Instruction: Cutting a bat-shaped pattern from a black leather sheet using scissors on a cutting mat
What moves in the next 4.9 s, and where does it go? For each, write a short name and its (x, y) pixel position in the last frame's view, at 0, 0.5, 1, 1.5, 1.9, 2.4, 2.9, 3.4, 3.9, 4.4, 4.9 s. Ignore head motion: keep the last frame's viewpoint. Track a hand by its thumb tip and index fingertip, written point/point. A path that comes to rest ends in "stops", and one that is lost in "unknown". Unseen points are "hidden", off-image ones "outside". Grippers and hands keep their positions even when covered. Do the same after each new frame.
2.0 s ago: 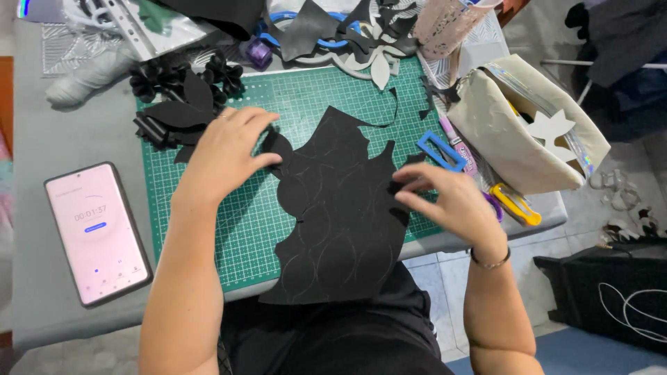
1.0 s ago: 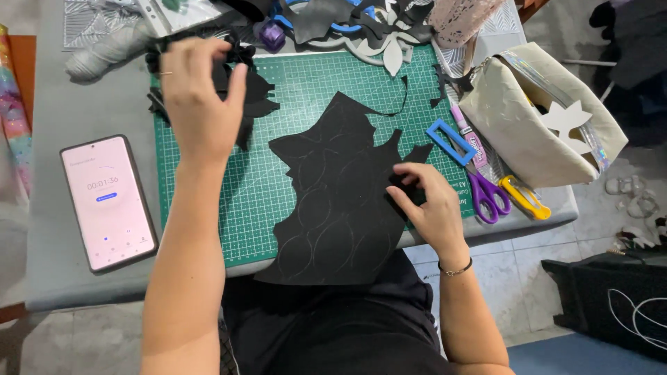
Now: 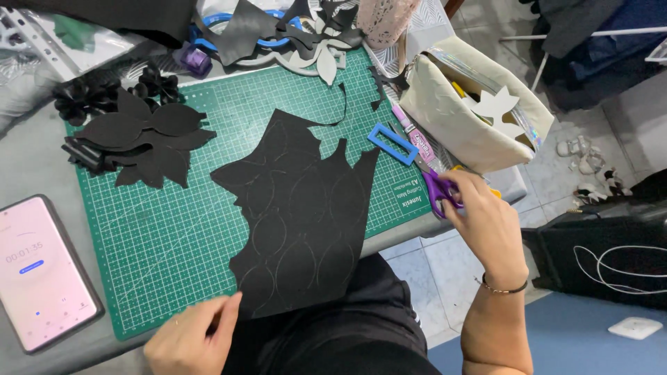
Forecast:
black leather sheet with traced outlines: (300, 219) (296, 216) (296, 223) (317, 191) (278, 164) (294, 135) (301, 141) (299, 133) (294, 130) (321, 150) (327, 154)
purple-handled scissors: (434, 182) (436, 181) (412, 225) (395, 172) (411, 155) (393, 173) (392, 169) (369, 246) (354, 251) (362, 251) (370, 252)
left hand: (236, 289)/(228, 306) (248, 325)/(268, 315) (215, 311)/(254, 276) (282, 225)/(285, 235) (238, 154)/(244, 160) (290, 153)/(305, 153) (321, 193)/(315, 175) (311, 172)/(272, 127) (319, 175)/(322, 160) (341, 206)/(331, 185) (350, 211)/(336, 195)
right hand: (445, 206)/(441, 181) (452, 209)/(454, 179) (405, 256)/(392, 226) (380, 189)/(381, 175) (395, 179)/(397, 166) (374, 194)/(386, 179) (361, 175)/(386, 169) (398, 285)/(372, 284) (371, 291)/(365, 286) (366, 299)/(361, 275) (366, 300)/(368, 274)

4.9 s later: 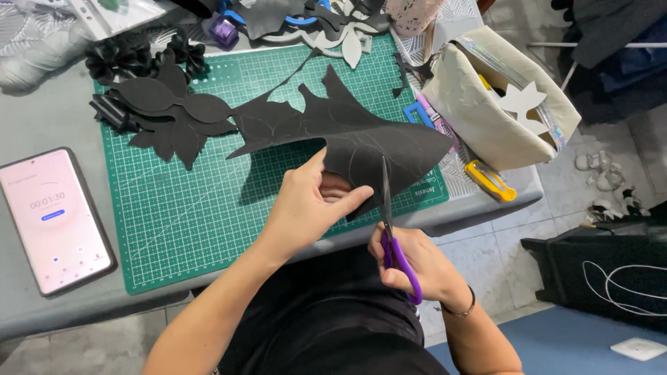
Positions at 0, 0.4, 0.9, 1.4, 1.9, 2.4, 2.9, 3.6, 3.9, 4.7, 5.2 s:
black leather sheet with traced outlines: (349, 138) (347, 140) (343, 147) (397, 149) (399, 144) (393, 137) (391, 151) (389, 165) (391, 167) (395, 181) (396, 189)
purple-handled scissors: (389, 231) (389, 233) (391, 237) (405, 239) (407, 238) (403, 236) (403, 238) (400, 242) (402, 244) stops
left hand: (370, 191)/(357, 176) (370, 194)/(356, 180) (371, 193)/(366, 174) (400, 192)/(376, 175) (398, 197)/(372, 174) (391, 198)/(365, 178) (371, 210)/(350, 191) (374, 222)/(356, 194) (369, 224)/(350, 194) (370, 238)/(350, 209) (357, 214)/(342, 198)
right hand: (377, 281)/(380, 259) (378, 278)/(387, 264) (381, 283)/(390, 271) (396, 288)/(384, 268) (401, 284)/(372, 262) (397, 282)/(381, 270) (400, 290)/(383, 274) (402, 298)/(385, 279) (403, 299)/(393, 284) (414, 302)/(405, 283) (411, 300)/(406, 284)

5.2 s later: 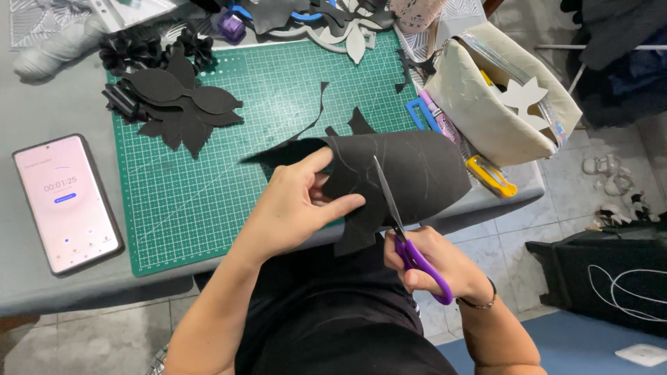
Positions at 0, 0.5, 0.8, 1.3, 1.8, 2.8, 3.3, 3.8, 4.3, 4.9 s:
black leather sheet with traced outlines: (394, 175) (393, 170) (393, 172) (398, 174) (382, 169) (392, 175) (392, 176) (389, 178) (379, 152) (374, 152)
purple-handled scissors: (400, 233) (399, 230) (402, 232) (403, 228) (403, 233) (402, 231) (401, 228) (400, 229) (401, 248) (396, 267)
left hand: (356, 199)/(341, 183) (359, 205)/(337, 188) (363, 208)/(336, 194) (363, 210)/(338, 192) (356, 203)/(336, 178) (360, 218)/(354, 184) (363, 223)/(356, 189) (365, 227)/(351, 191) (356, 210)/(342, 190) (359, 218)/(337, 188)
right hand: (406, 282)/(403, 270) (408, 282)/(402, 269) (413, 286)/(409, 268) (408, 282)/(412, 262) (419, 282)/(415, 270) (415, 286)/(419, 263) (412, 283)/(423, 260) (413, 283)/(422, 260) (377, 278)/(389, 275) (364, 290)/(369, 270)

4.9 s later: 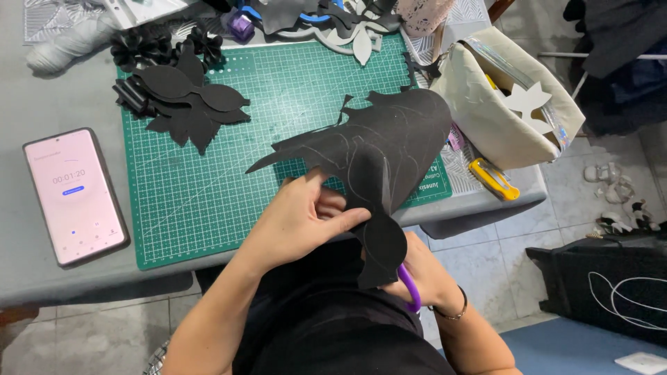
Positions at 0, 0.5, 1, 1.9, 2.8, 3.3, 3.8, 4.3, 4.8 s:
black leather sheet with traced outlines: (380, 151) (374, 164) (352, 143) (349, 158) (346, 155) (345, 162) (344, 161) (343, 169) (341, 159)
purple-handled scissors: (400, 266) (398, 267) (390, 202) (393, 200) (392, 204) (392, 207) (386, 212) (384, 219) (378, 209)
left hand: (365, 216)/(343, 187) (376, 223)/(356, 198) (364, 197)/(344, 199) (378, 192)/(346, 181) (362, 202)/(358, 193) (363, 207)/(354, 195) (359, 209)/(338, 200) (351, 216)/(356, 181) (346, 203)/(289, 223)
right hand: (368, 288)/(372, 269) (373, 285)/(384, 270) (364, 275)/(371, 270) (364, 271)/(360, 261) (361, 270)/(362, 266) (364, 266)/(365, 263) (369, 272)/(364, 277) (369, 272)/(370, 274) (365, 272)/(376, 279)

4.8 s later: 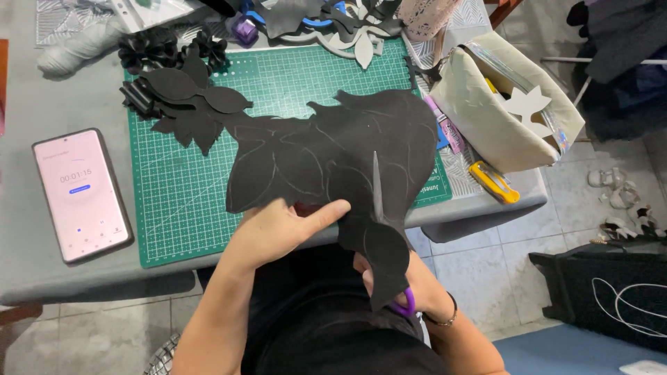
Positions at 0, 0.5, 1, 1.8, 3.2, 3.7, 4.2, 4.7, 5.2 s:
black leather sheet with traced outlines: (342, 161) (331, 152) (341, 169) (341, 171) (348, 173) stops
purple-handled scissors: (378, 211) (380, 249) (370, 234) (374, 241) (384, 241) (388, 240) (394, 241) (388, 238) (387, 237)
left hand: (346, 205)/(290, 224) (330, 194)/(314, 207) (339, 210)/(311, 227) (338, 213)/(296, 228) (353, 221)/(298, 229) (347, 232)/(343, 198) (355, 228)/(349, 188) (348, 222)/(352, 181) (351, 226)/(354, 185)
right hand: (365, 273)/(376, 281) (377, 302)/(376, 301) (356, 278)/(359, 273) (357, 281)/(369, 279) (374, 287)/(388, 278) (380, 284)/(392, 273) (389, 287)/(408, 275) (386, 285)/(399, 271) (386, 282)/(403, 272)

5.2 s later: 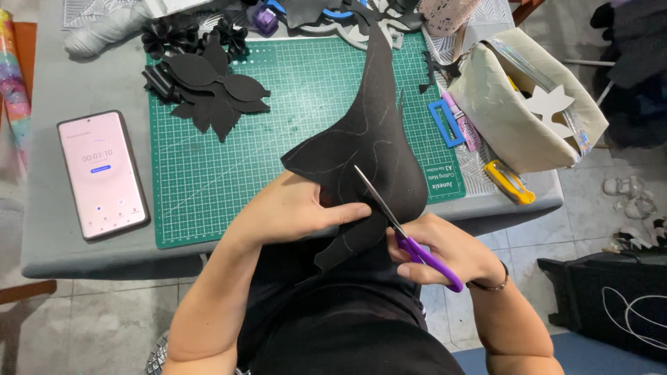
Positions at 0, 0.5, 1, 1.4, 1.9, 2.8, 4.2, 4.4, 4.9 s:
black leather sheet with traced outlines: (367, 161) (357, 166) (353, 171) (363, 173) (356, 166) (385, 170) (383, 181) (378, 170) (367, 176)
purple-handled scissors: (398, 228) (388, 235) (381, 235) (382, 234) (389, 220) (384, 215) (389, 222) (384, 216) (390, 227)
left hand: (364, 213)/(367, 174) (359, 202)/(352, 169) (365, 202)/(357, 168) (363, 205)/(365, 178) (347, 188)/(352, 154) (364, 166)/(366, 124) (306, 144)/(334, 154) (345, 219)/(358, 208) (354, 184)/(347, 210)
right hand: (395, 272)/(412, 264) (369, 268)/(378, 269) (354, 264)/(362, 265) (359, 267)/(370, 267) (388, 268)/(393, 259) (371, 255)/(372, 248) (367, 261)/(379, 259) (359, 244)/(377, 249) (381, 269)/(393, 261)

